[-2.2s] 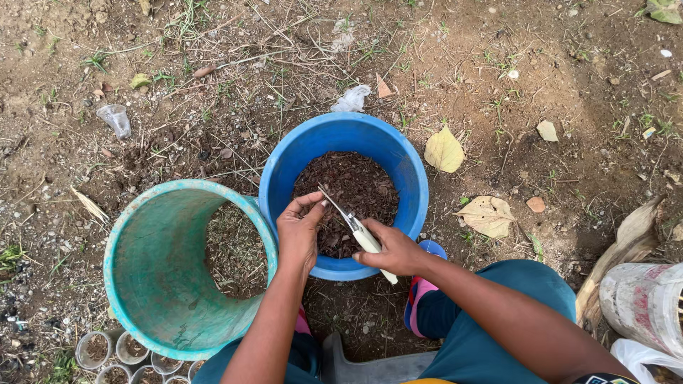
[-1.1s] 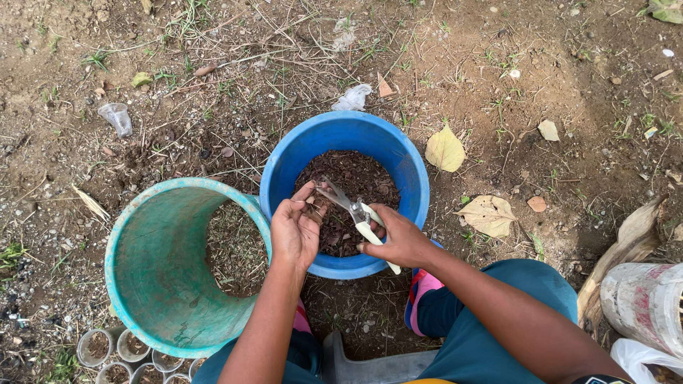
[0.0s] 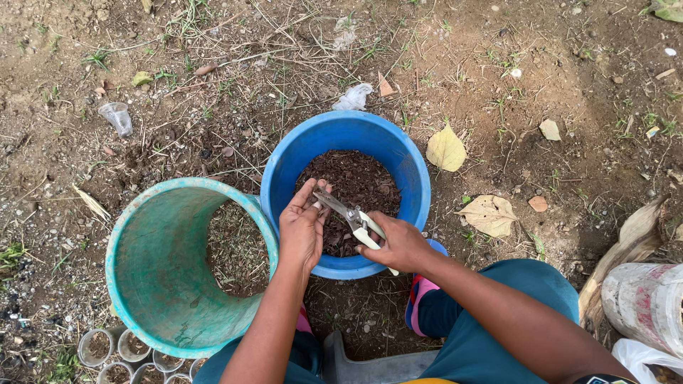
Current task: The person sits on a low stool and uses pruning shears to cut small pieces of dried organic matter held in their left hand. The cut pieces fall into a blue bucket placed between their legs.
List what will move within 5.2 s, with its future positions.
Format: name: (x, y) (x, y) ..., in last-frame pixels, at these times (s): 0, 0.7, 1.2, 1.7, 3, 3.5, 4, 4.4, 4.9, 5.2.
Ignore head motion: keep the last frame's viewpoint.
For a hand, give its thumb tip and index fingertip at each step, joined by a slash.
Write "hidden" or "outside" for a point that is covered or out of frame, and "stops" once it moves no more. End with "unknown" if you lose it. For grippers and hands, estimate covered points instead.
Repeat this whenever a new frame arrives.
white-handled pruning shears: (359, 221) (357, 219) (361, 217) (360, 220) (357, 224) (393, 165) (394, 162) (395, 159) stops
left hand: (318, 203)/(314, 180) (317, 198)/(320, 186) (311, 199)/(315, 191) (317, 198)/(318, 194) (315, 200)/(308, 195) (335, 241)/(320, 218) (331, 226)/(323, 221) (316, 194)/(301, 184) (327, 191)/(316, 183) (364, 189)/(365, 180)
right hand: (362, 253)/(368, 226) (360, 253)/(368, 210) (360, 249)/(366, 215) (362, 246)/(367, 226) (360, 252)/(362, 234) (382, 195)/(385, 165) (381, 195)/(387, 161) (384, 194)/(389, 160) stops

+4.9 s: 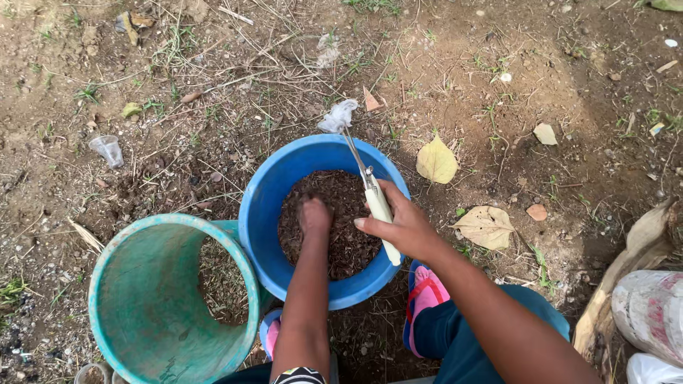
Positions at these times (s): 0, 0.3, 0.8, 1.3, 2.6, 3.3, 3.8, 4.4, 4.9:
white-handled pruning shears: (371, 187) (371, 183) (374, 185) (365, 191) (336, 243) (331, 250) (338, 238) (331, 248) (332, 238)
clump of dried brown plant fibres: hidden hidden hidden (333, 224) (284, 231) stops
left hand: (325, 209)/(314, 200) (361, 207)/(362, 196) (372, 244)/(382, 225) (334, 227)/(337, 217) (285, 230)/(283, 216) (286, 232)/(281, 216) (274, 228)/(273, 215) stops
right hand: (360, 225)/(368, 186) (359, 222)/(367, 182) (360, 224)/(368, 184) (355, 229)/(366, 185) (340, 278)/(339, 238) (335, 285)/(336, 246) (338, 272)/(339, 237) (339, 278)/(338, 249) (337, 272)/(336, 241)

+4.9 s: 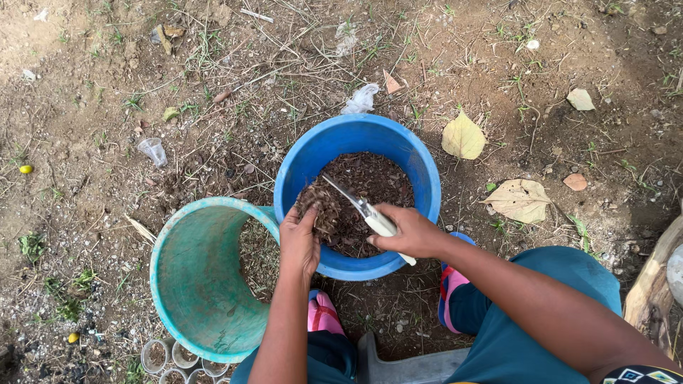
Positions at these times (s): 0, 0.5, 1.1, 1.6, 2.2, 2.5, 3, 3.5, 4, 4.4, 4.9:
left hand: (315, 205)/(314, 191) (318, 206)/(314, 197) (318, 206)/(318, 202) (325, 205)/(326, 196) (329, 209)/(329, 198) (328, 209)/(328, 200) (334, 214)/(334, 206) (318, 204)/(321, 196) (327, 211)/(333, 201) (321, 209)/(324, 196) (333, 211)/(334, 200)
right hand: (373, 243)/(371, 216) (374, 253)/(373, 226) (374, 245)/(374, 224) (376, 249)/(375, 227) (377, 245)/(378, 229) (373, 252)/(371, 209) (379, 247)/(378, 222) (377, 249)/(376, 213) (374, 254)/(371, 216) (377, 237)/(381, 204) (374, 253)/(381, 231)

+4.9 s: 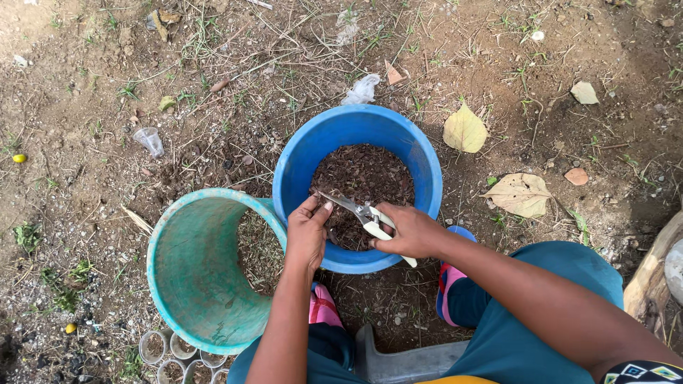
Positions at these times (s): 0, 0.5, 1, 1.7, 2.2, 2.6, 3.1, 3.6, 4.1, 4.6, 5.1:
white-handled pruning shears: (368, 215) (369, 214) (370, 208) (377, 198) (367, 216) (368, 217) (374, 192) (394, 152) (407, 139) (409, 135) (399, 137)
left hand: (331, 205)/(333, 193) (333, 206)/(337, 195) (321, 202)/(321, 186) (321, 199)/(321, 186) (321, 199)/(319, 188) (321, 199)/(319, 190) (328, 205)/(323, 183) (336, 220)/(317, 202) (356, 226)/(323, 212) (335, 198)/(295, 191) (384, 203)/(358, 176)
right hand: (373, 247)/(380, 225) (377, 243)/(385, 219) (378, 243)/(379, 210) (376, 229)/(381, 199) (373, 244)/(378, 222) (373, 247)/(380, 226) (378, 225)/(383, 195) (388, 188)/(400, 146) (393, 173)/(412, 126) (394, 169)/(412, 122) (389, 175)/(405, 123)

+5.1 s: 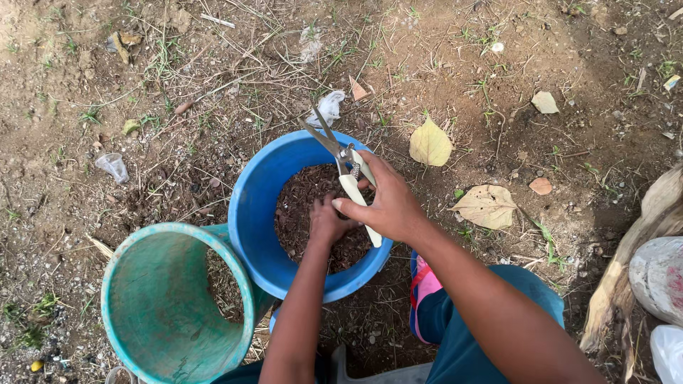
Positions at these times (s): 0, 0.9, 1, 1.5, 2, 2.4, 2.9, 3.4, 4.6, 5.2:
white-handled pruning shears: (348, 166) (347, 159) (348, 159) (346, 161) (343, 164) (342, 164) (340, 162) (340, 165) (332, 213) (334, 246)
handful of dried brown leaf bits: hidden hidden hidden hidden hidden hidden hidden hidden (269, 232) (284, 248)
left hand: (356, 220)/(330, 194) (315, 217)/(301, 198) (313, 222)/(299, 201) (311, 218)/(304, 218) (320, 212)/(307, 210) (336, 259)/(310, 204) (294, 204)/(292, 193) (364, 188)/(360, 172) (267, 236)/(260, 221) (294, 245)/(292, 233)
right hand: (338, 206)/(355, 151) (337, 200)/(357, 145) (337, 201)/(353, 147) (336, 201)/(355, 146) (335, 205)/(353, 146) (335, 205)/(353, 147) (332, 203)/(352, 144) (332, 207)/(352, 149) (337, 251)/(338, 208) (345, 278)/(336, 244)

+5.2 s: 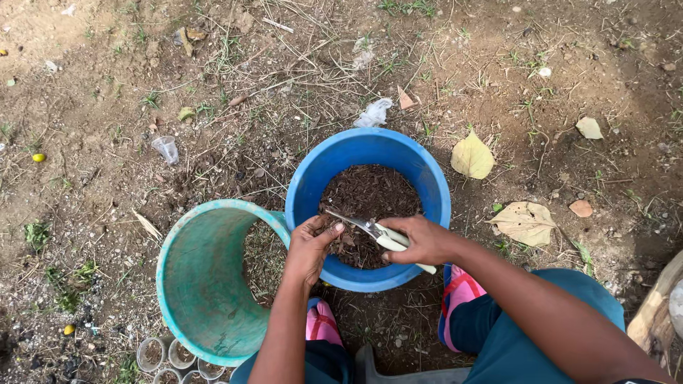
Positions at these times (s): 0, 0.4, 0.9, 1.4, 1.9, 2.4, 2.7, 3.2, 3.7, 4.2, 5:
left hand: (341, 227)/(339, 216) (346, 233)/(343, 228) (336, 224)/(326, 210) (342, 234)/(326, 216) (341, 226)/(324, 212) (337, 226)/(321, 212) (345, 232)/(329, 216) (338, 217)/(331, 207) (334, 220)/(329, 213) (332, 217)/(326, 210) (337, 218)/(328, 203)
right hand: (390, 261)/(378, 231) (394, 258)/(383, 233) (399, 258)/(388, 214) (405, 258)/(387, 233) (396, 253)/(385, 227) (396, 256)/(382, 228) (394, 257)/(383, 216) (394, 249)/(385, 215) (386, 249)/(381, 224) (380, 255)/(377, 217) (388, 249)/(383, 220)

